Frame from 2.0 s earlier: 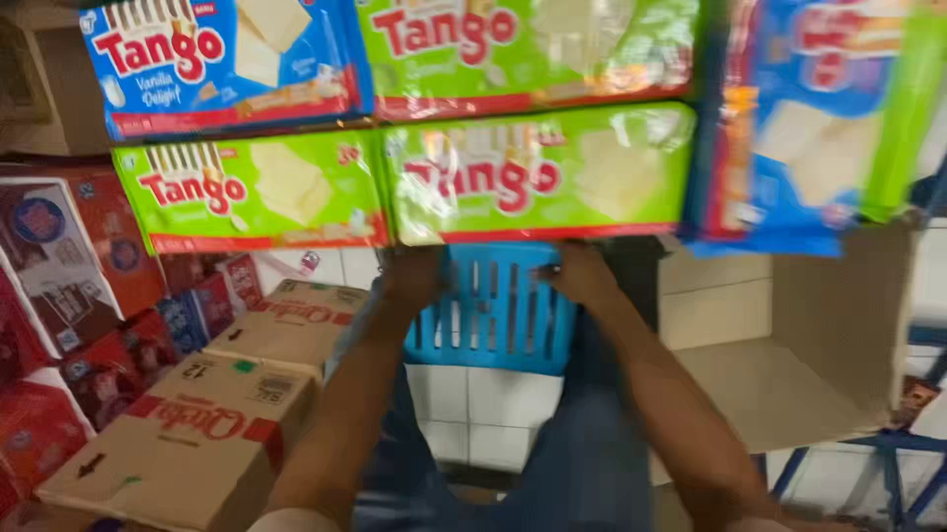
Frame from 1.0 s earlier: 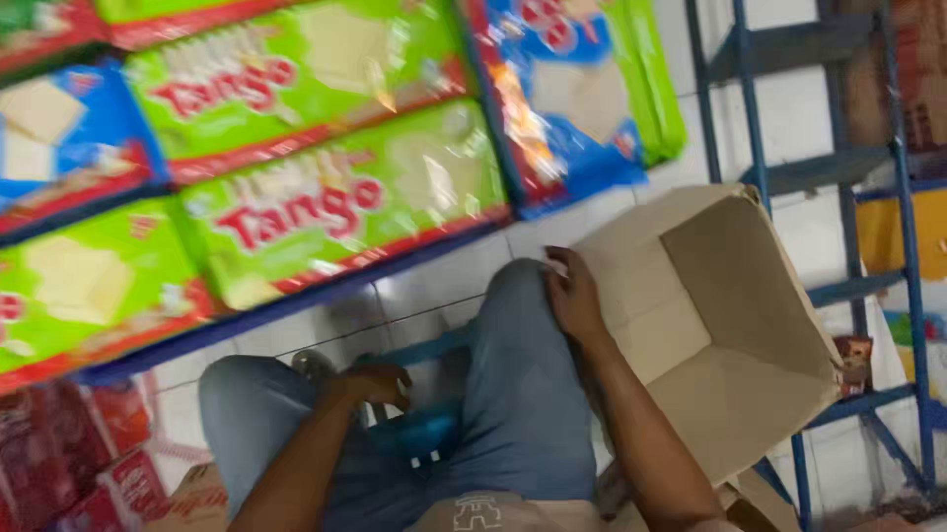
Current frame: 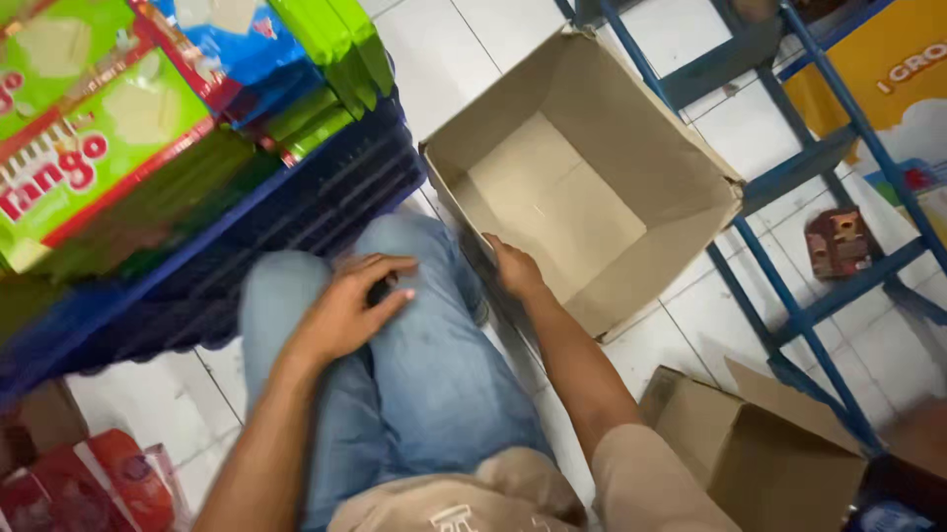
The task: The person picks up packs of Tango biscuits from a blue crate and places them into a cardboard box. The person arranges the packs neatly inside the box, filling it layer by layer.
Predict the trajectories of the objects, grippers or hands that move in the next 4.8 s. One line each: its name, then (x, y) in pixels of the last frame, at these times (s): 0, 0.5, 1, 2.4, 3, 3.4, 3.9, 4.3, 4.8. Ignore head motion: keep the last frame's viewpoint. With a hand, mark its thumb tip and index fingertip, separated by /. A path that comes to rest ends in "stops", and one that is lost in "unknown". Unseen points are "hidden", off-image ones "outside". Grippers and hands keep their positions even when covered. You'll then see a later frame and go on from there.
large open cardboard box: (577, 189) (576, 176) (576, 169) (567, 198) (567, 198) (573, 193) (589, 172) stops
stack of blue Tango packs: (229, 41) (229, 41) (229, 41) (229, 41) (229, 41) (229, 41) (229, 41) outside outside
left hand: (408, 299)/(422, 275) (430, 239)/(432, 221) (484, 240)/(493, 212) (381, 294)/(383, 254) (414, 295)/(411, 290) (479, 276)/(472, 273) (310, 287)/(310, 278) (213, 169)/(155, 84) (221, 163)/(159, 83)
right hand: (502, 277)/(486, 242) (534, 281)/(527, 262) (542, 314)/(540, 291) (555, 351)/(582, 331) (784, 413)/(799, 411) (565, 323)/(553, 300) (469, 232)/(464, 207) (145, 106)/outside (173, 93)/outside

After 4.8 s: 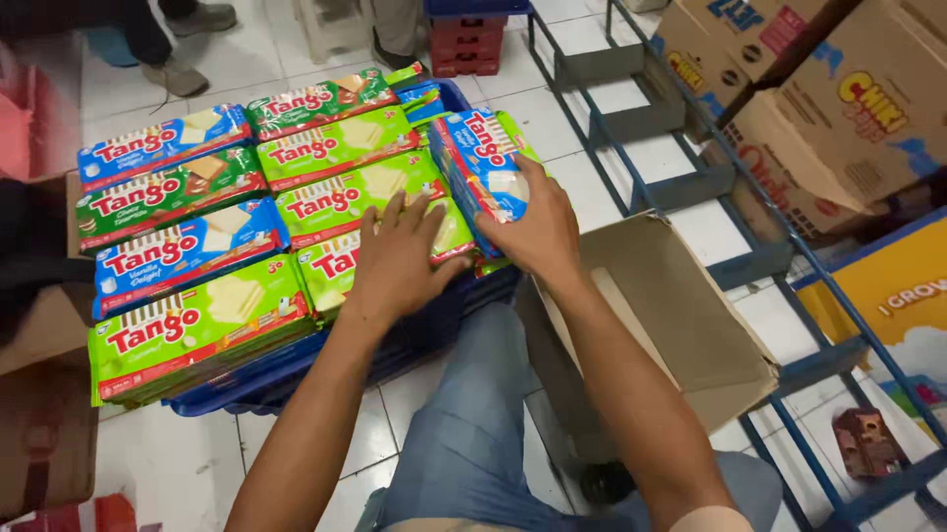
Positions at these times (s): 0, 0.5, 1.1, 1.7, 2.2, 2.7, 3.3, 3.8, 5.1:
large open cardboard box: (658, 328) (658, 328) (658, 328) (639, 322) (634, 320) (638, 325) (647, 325) stops
stack of blue Tango packs: (485, 170) (631, 220) (659, 307) (550, 329) (533, 323) (538, 318) (550, 320) stops
stack of green Tango packs: (519, 142) (519, 142) (519, 142) (519, 142) (519, 142) (519, 142) (519, 142) (519, 142) (624, 192)
left hand: (470, 271)/(444, 216) (639, 275)/(598, 233) (655, 293)/(626, 279) (556, 278)/(561, 267) (551, 283)/(558, 280) (551, 281)/(559, 274) (570, 292)/(564, 281) (574, 309)/(569, 299) (593, 298)/(596, 271)
right hand: (477, 227)/(516, 165) (613, 336)/(712, 244) (667, 314)/(675, 304) (547, 328)/(552, 318) (537, 328)/(542, 321) (545, 345)/(552, 318) (571, 340)/(574, 335) (584, 262)/(582, 248) (658, 237)/(669, 230)

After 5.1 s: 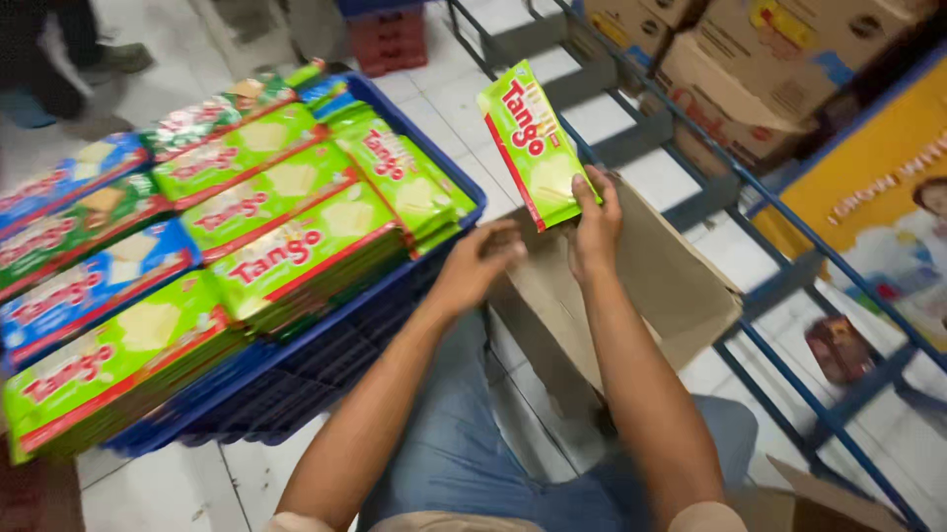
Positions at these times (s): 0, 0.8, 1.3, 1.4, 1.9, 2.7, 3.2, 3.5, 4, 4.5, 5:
large open cardboard box: (621, 288) (621, 288) (610, 279) (609, 276) (606, 272) (607, 274) (606, 271) (599, 270) stops
stack of green Tango packs: (534, 145) (569, 233) (551, 272) (542, 276) (523, 291) (524, 293) (526, 277) stops
stack of green Tango packs: (397, 171) (397, 171) (397, 171) (397, 171) (397, 171) (397, 171) (397, 171) (397, 171) (397, 171) (378, 171) (395, 170)
left hand: (522, 261)/(522, 233) (569, 235)/(546, 233) (511, 248)/(502, 214) (499, 244)/(496, 218) (504, 240)/(497, 220) (501, 247)/(495, 224) (502, 241)/(496, 223) (514, 238)/(510, 210) (494, 298)/(494, 290) (363, 261)/(348, 225) (375, 255)/(352, 224)
right hand: (576, 183)/(590, 174) (577, 240)/(585, 233) (551, 274)/(557, 270) (543, 277)/(548, 272) (527, 289)/(531, 284) (540, 311)/(545, 319) (531, 292)/(521, 311) (538, 344)/(546, 356) (531, 275)/(544, 262) (379, 196)/(416, 200) (395, 192)/(424, 174)

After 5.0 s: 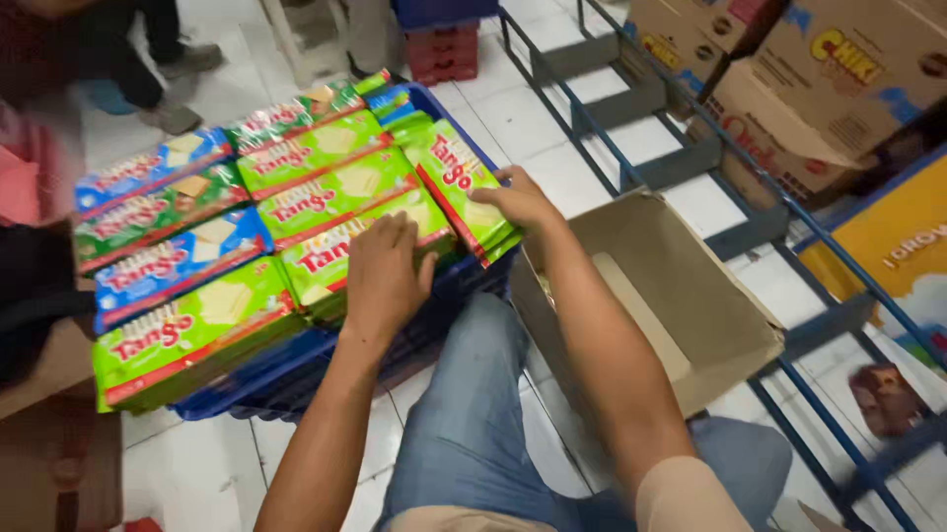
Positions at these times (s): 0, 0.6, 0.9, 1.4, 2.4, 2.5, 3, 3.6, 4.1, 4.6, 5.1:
large open cardboard box: (648, 310) (646, 300) (646, 302) (642, 291) (638, 328) (638, 328) (647, 336) (647, 343) (647, 344) (636, 315) (648, 310)
stack of green Tango packs: (567, 303) (567, 303) (567, 303) (567, 303) (567, 303) (567, 303) (567, 303) (585, 299) (587, 280) stops
stack of green Tango packs: (463, 183) (643, 248) (628, 284) (584, 298) (593, 284) (587, 288) stops
left hand: (435, 264)/(417, 232) (580, 267)/(582, 264) (575, 268)/(578, 253) (558, 253)/(569, 238) (608, 330)/(612, 322) (604, 342)/(614, 338) (581, 340)/(603, 343) (591, 351)/(573, 301) (552, 336)/(557, 313) (612, 287)/(596, 269) (519, 351)/(520, 321)
right hand: (459, 204)/(487, 189) (656, 276)/(665, 256) (637, 305)/(645, 297) (590, 311)/(597, 308) (705, 280)/(722, 251) (704, 280)/(720, 256) (709, 285)/(725, 266) (711, 291)/(725, 270) (712, 289)/(725, 272) (692, 276)/(719, 248) (542, 235)/(549, 206)

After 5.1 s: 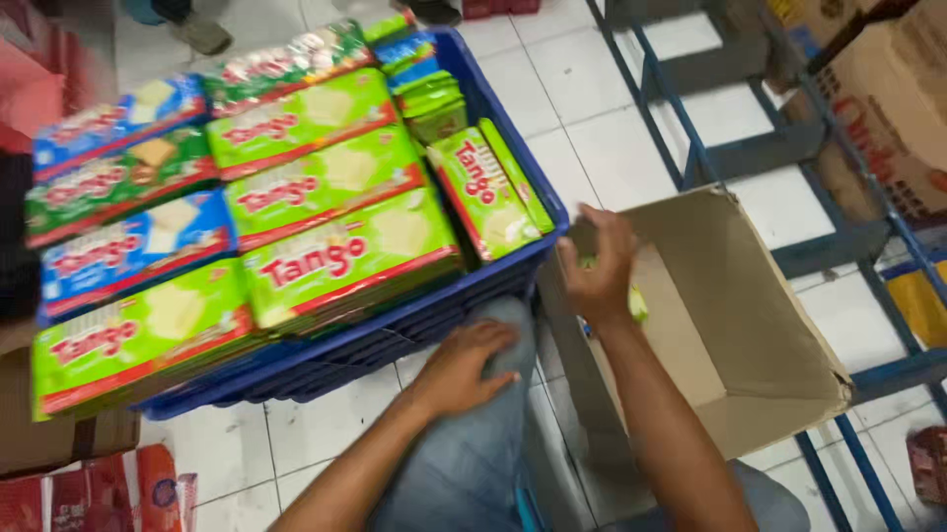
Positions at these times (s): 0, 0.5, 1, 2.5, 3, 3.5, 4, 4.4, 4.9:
stack of green Tango packs: (348, 254) (360, 241) (358, 253) (666, 296) (642, 279) stops
left hand: (515, 383)/(523, 345) (383, 347)/(371, 306) (369, 324)/(345, 287) (588, 290)/(590, 294) (632, 303)/(641, 298) (644, 321)/(658, 298) (625, 327)/(654, 296) (627, 325)/(654, 292) (607, 318)/(620, 302)
right hand: (566, 245)/(581, 210) (390, 232)/(431, 230) (408, 244)/(450, 224) (682, 318)/(687, 327) (658, 309)/(653, 319) (649, 353)/(679, 347) (648, 361)/(677, 353) (652, 357)/(676, 349) (647, 350)/(667, 349)

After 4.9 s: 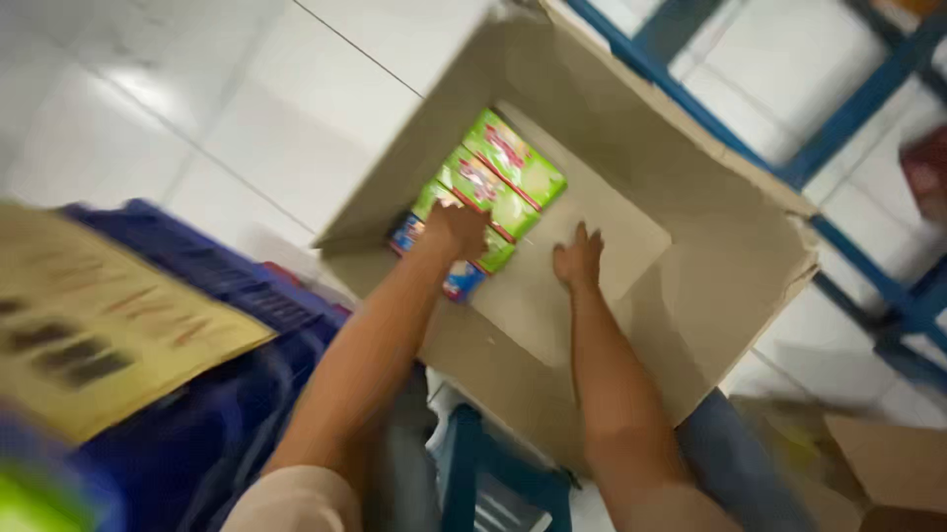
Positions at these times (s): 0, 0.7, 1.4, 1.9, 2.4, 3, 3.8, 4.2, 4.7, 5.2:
stack of green Tango packs: outside outside outside outside (174, 491) (450, 244) (426, 260) (431, 261) stops
left hand: (489, 255)/(497, 220) outside outside outside outside (370, 223)/(383, 211) (460, 276)/(450, 269) (447, 281)/(422, 247) (466, 287)/(438, 254) (451, 298)/(461, 269)
right hand: (561, 251)/(585, 230) (345, 397)/(352, 376) outside outside (475, 376)/(508, 303) (483, 276)/(505, 260) (490, 302)/(497, 275) (487, 318)/(480, 304) (480, 314)/(474, 301) (471, 310)/(472, 290)

